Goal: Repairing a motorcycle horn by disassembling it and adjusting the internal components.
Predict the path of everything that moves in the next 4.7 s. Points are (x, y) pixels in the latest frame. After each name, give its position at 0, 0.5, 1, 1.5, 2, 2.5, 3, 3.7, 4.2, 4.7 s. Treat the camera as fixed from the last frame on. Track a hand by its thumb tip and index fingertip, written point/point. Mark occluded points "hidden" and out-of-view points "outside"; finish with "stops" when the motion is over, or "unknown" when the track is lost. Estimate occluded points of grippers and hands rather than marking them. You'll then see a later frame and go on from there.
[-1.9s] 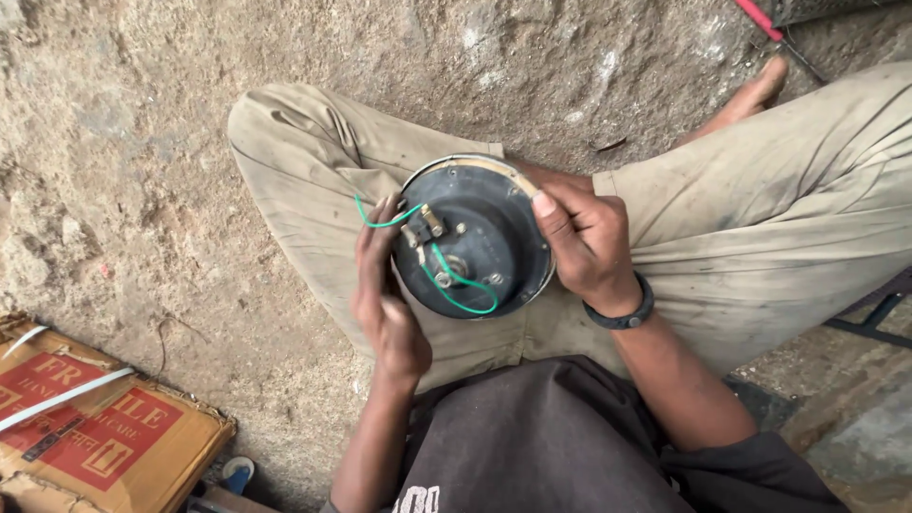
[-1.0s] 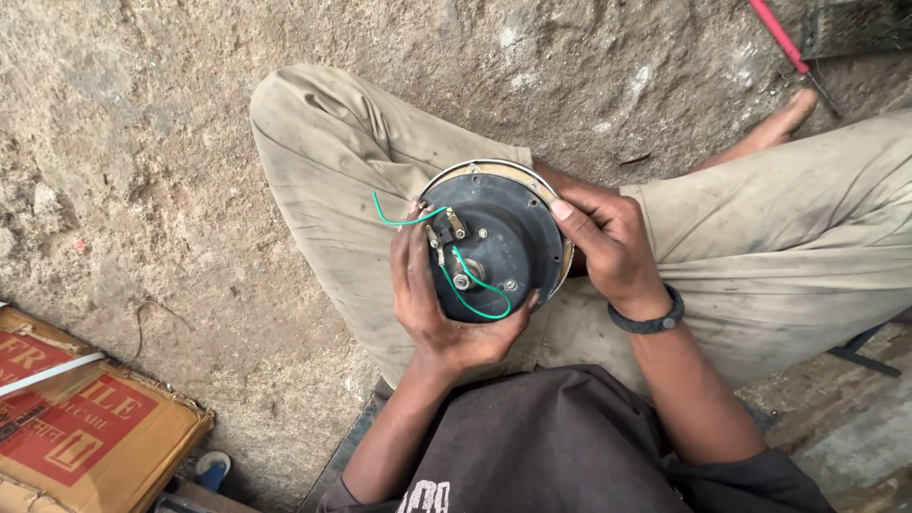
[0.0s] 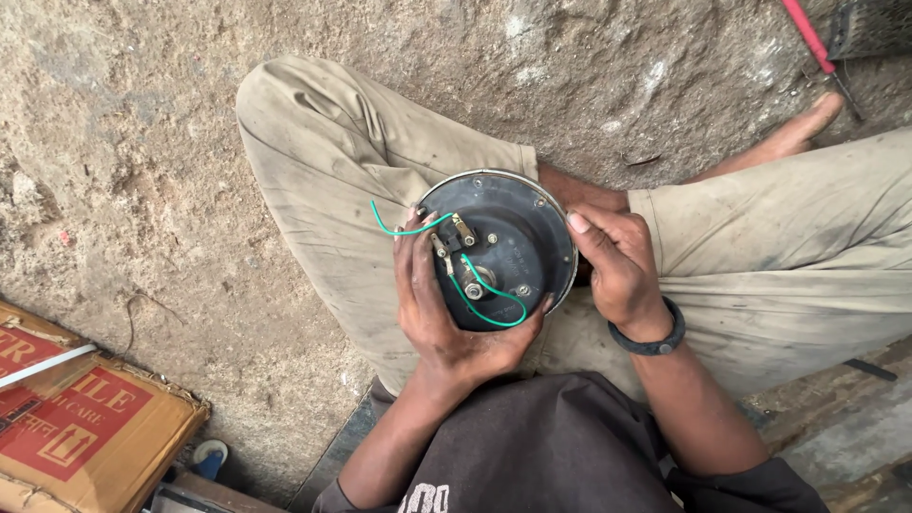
round black motorcycle horn with green wires: (496, 249) (495, 249) (488, 252) (487, 251) (488, 252) (490, 252) (492, 250) (494, 247) (490, 255) (515, 279)
left hand: (541, 293)/(427, 228) (542, 289)/(425, 225) (527, 312)/(405, 231) (532, 310)/(410, 227) (536, 305)/(414, 229) (533, 307)/(412, 234) (540, 295)/(417, 233) (543, 278)/(430, 224) (489, 318)/(387, 241) (446, 261)/(454, 202)
right hand: (577, 213)/(575, 244) (576, 212)/(569, 245) (564, 220)/(554, 228) (553, 215)/(547, 180) (554, 211)/(548, 202) (554, 229)/(551, 192) (574, 231)/(545, 196) (563, 225)/(544, 202) (559, 222)/(551, 210) (605, 261)/(589, 230)

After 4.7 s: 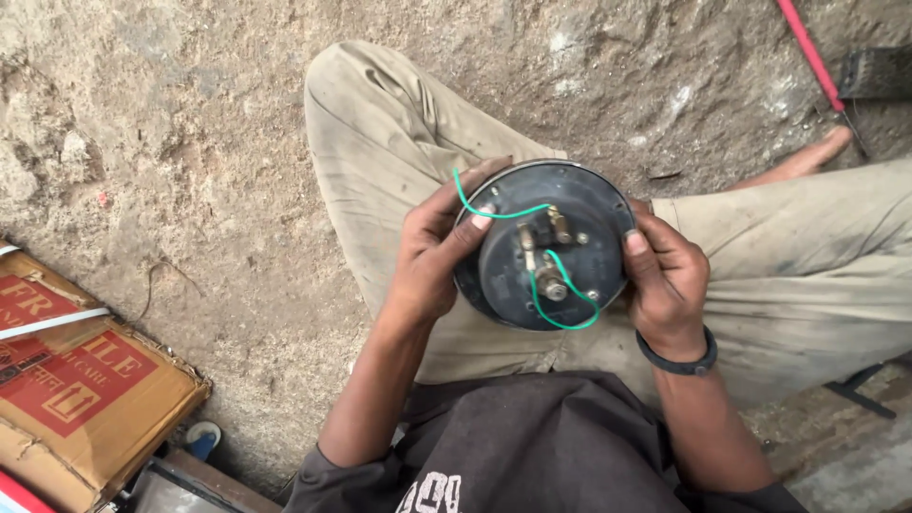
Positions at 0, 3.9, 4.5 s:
round black motorcycle horn with green wires: (543, 244) (554, 266) (551, 272)
left hand: (484, 215)/(493, 166) (519, 231)/(526, 208) (516, 236)/(523, 212)
right hand: (627, 232)/(612, 206) outside outside

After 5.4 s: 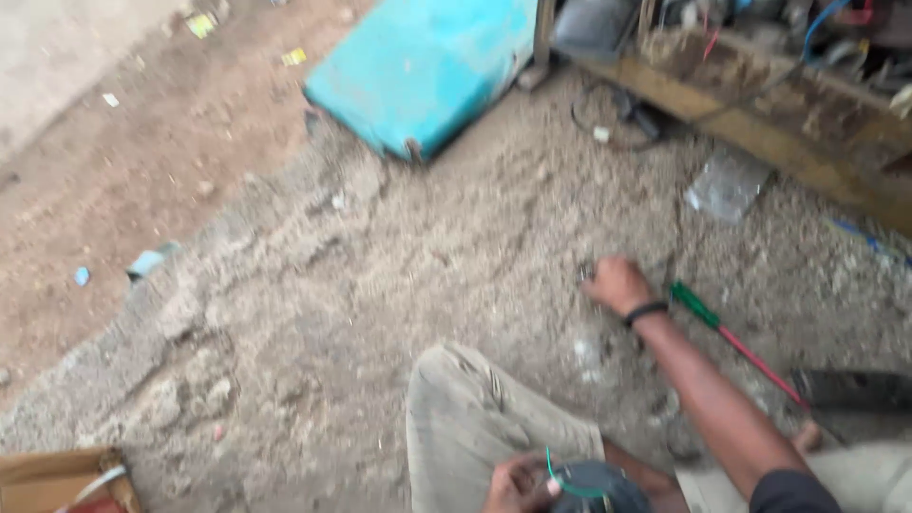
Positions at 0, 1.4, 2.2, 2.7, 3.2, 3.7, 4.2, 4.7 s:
round black motorcycle horn with green wires: (593, 492) (578, 496) (582, 498) (581, 490) (582, 478) (583, 476) (577, 456) (582, 477)
small metal nut: hidden (556, 446) hidden hidden hidden hidden (570, 420) hidden
left hand: (553, 486)/(553, 463) (555, 457)/(555, 434) (560, 460)/(562, 435) (553, 465)/(559, 436) (557, 456)/(565, 432) (560, 454)/(568, 431) (555, 444)/(562, 428) (557, 455)/(564, 433)
right hand: (587, 282)/(599, 278) (560, 452)/(559, 438) (571, 446)/(556, 438) (587, 429)/(570, 418) (588, 428)/(567, 416) (595, 428)/(576, 418) (586, 425)/(574, 417) (603, 432)/(572, 421)

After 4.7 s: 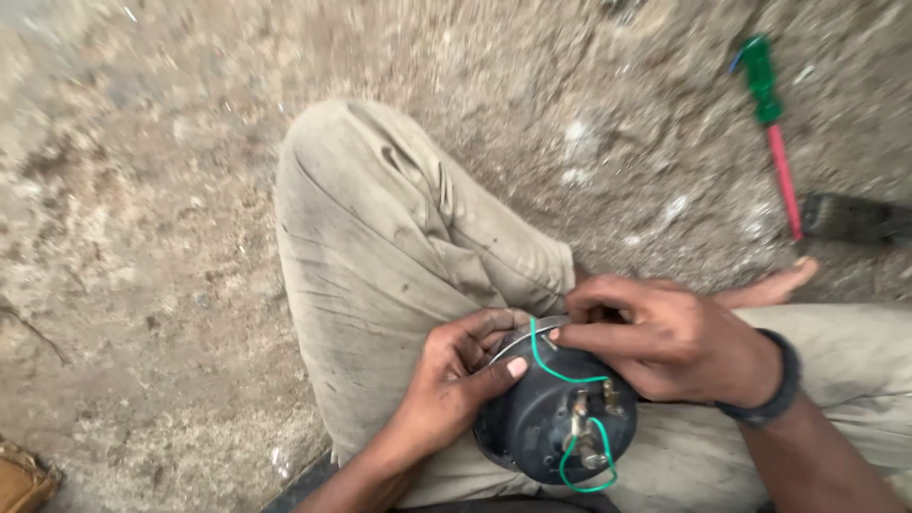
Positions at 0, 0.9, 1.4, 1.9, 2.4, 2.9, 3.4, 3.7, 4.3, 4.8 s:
round black motorcycle horn with green wires: (554, 402) (544, 409) (545, 388) (535, 458) (509, 385) (501, 414) (511, 426) stops
left hand: (524, 368)/(533, 325) (510, 375)/(520, 331) (512, 352)/(521, 310) (504, 409)/(517, 364) (468, 375)/(483, 331) (466, 366)/(481, 337) (477, 378)/(494, 348) stops
right hand: (601, 347)/(564, 336) (620, 342)/(620, 316) (591, 341)/(573, 322) (551, 424)/(538, 409) (510, 405)/(507, 399) (506, 397)/(508, 387) (515, 393)/(515, 379) (524, 392)/(513, 376) (535, 386)/(510, 379) (541, 387)/(510, 367)

